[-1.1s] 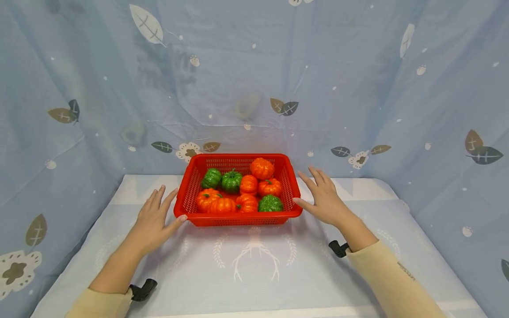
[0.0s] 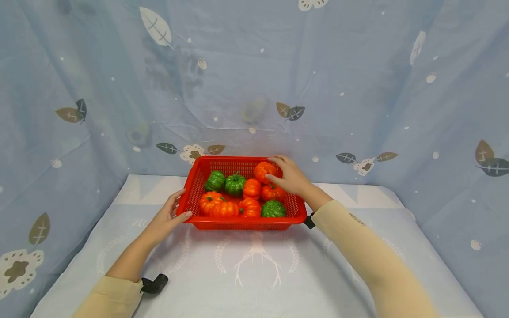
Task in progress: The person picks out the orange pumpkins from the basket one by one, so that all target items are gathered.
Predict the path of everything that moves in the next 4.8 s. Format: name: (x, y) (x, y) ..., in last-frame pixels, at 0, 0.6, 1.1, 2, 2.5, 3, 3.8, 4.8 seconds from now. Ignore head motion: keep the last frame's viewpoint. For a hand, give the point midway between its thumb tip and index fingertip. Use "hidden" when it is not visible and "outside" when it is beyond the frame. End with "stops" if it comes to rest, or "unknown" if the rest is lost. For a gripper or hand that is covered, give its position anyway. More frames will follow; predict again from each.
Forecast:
orange pumpkin: (266, 172) (265, 172) (267, 171) (292, 176) (312, 182) (329, 190) (345, 199) (340, 195)
right hand: (264, 167) (261, 168) (263, 169) (291, 175) (311, 182) (328, 186) (343, 195) (340, 193)

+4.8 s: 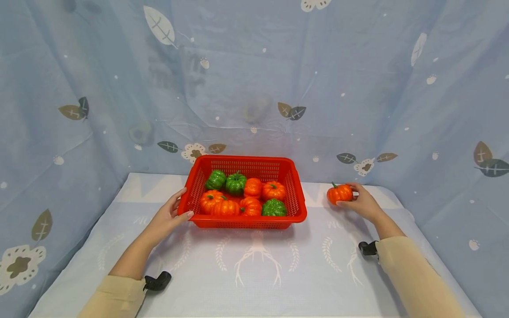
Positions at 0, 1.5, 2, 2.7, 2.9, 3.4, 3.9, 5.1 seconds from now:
orange pumpkin: (340, 194) (329, 190) stops
right hand: (340, 193) (333, 189) (332, 188) (337, 189) (335, 191) (313, 189) (274, 192) (244, 203)

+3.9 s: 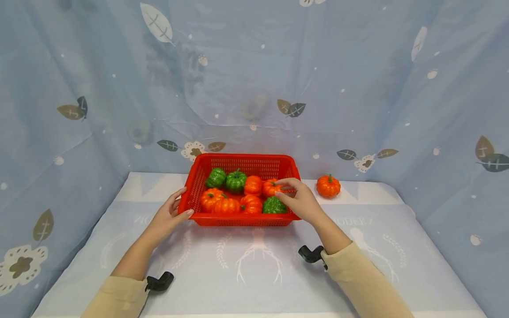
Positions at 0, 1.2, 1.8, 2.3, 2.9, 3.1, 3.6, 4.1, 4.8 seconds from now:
orange pumpkin: (251, 205) (251, 204) (253, 203) (265, 196) (310, 179) (326, 176) (350, 176) (355, 183) (353, 188)
right hand: (274, 190) (245, 201) (248, 199) (266, 188) (317, 174) (334, 172) (360, 173) (364, 179) (361, 184)

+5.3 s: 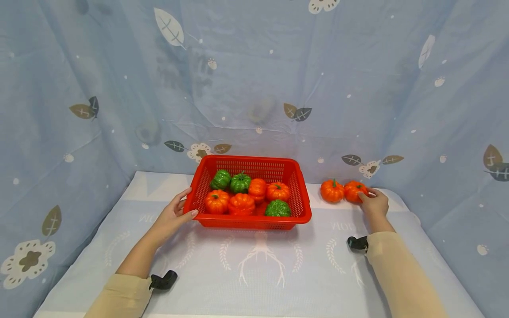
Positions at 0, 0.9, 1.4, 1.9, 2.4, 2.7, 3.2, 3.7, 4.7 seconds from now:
right hand: (363, 192) (368, 190) (356, 187) (327, 185) (293, 180) (274, 179) (256, 182) stops

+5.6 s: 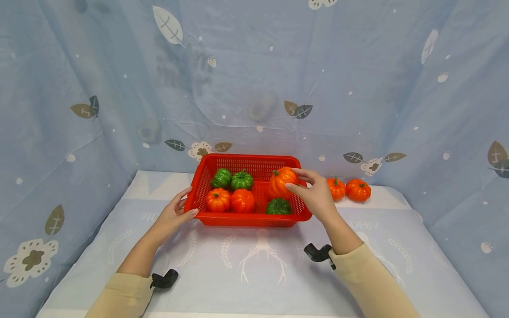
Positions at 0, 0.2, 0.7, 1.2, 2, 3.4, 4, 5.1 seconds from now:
orange pumpkin: (283, 182) (293, 183) (337, 184) (379, 187) (388, 193) (383, 195) stops
right hand: (286, 177) (298, 179) (346, 182) (389, 186) (397, 190) (393, 196) (393, 196) (371, 194)

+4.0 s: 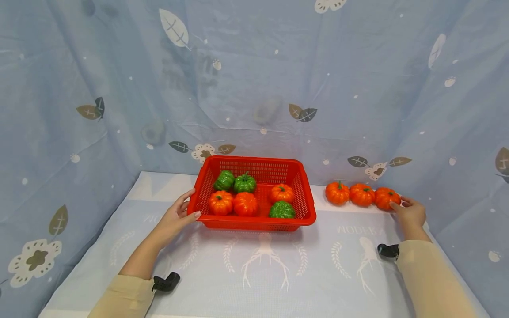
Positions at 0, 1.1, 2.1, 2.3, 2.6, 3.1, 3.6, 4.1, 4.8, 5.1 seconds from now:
orange pumpkin: (246, 205) (246, 205) (246, 205) (246, 205) (246, 205) (246, 205) (245, 204) (247, 204) (255, 204) (262, 200)
right hand: (398, 201) (376, 198) (293, 191) (279, 189) (261, 190) (243, 193) (237, 194) (240, 197) (251, 198) (259, 193)

